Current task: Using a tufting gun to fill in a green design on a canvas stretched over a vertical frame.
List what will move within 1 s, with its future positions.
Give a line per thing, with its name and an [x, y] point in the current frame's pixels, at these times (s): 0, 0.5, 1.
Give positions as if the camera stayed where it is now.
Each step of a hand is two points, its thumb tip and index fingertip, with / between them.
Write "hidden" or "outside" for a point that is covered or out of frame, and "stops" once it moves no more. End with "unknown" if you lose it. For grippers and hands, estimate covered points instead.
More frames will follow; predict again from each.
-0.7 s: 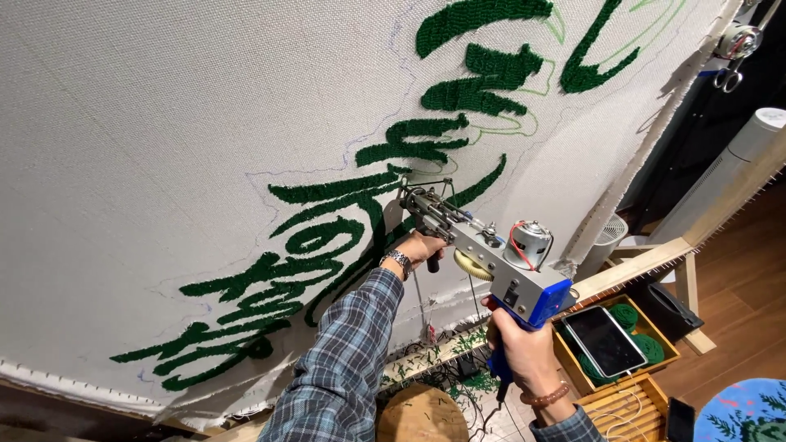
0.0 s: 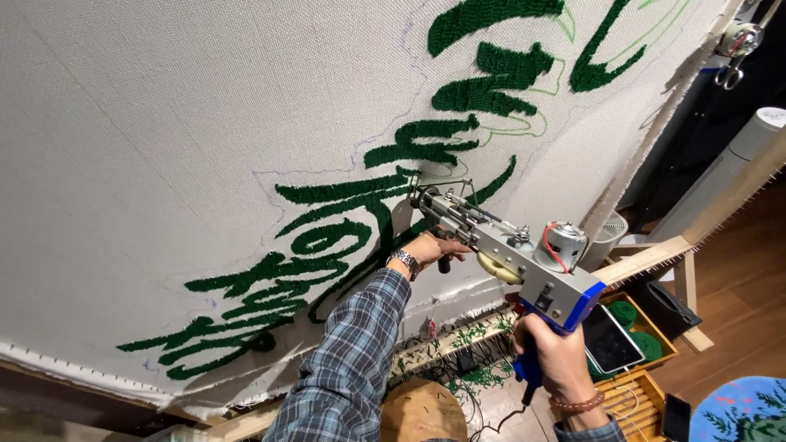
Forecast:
silver and blue tufting gun: [522, 265] [557, 279] [580, 291]
left hand: [458, 249]/[470, 249] [492, 260]/[482, 259] [511, 268]/[506, 277]
right hand: [520, 322]/[523, 331] [560, 344]/[567, 365] [589, 357]/[594, 370]

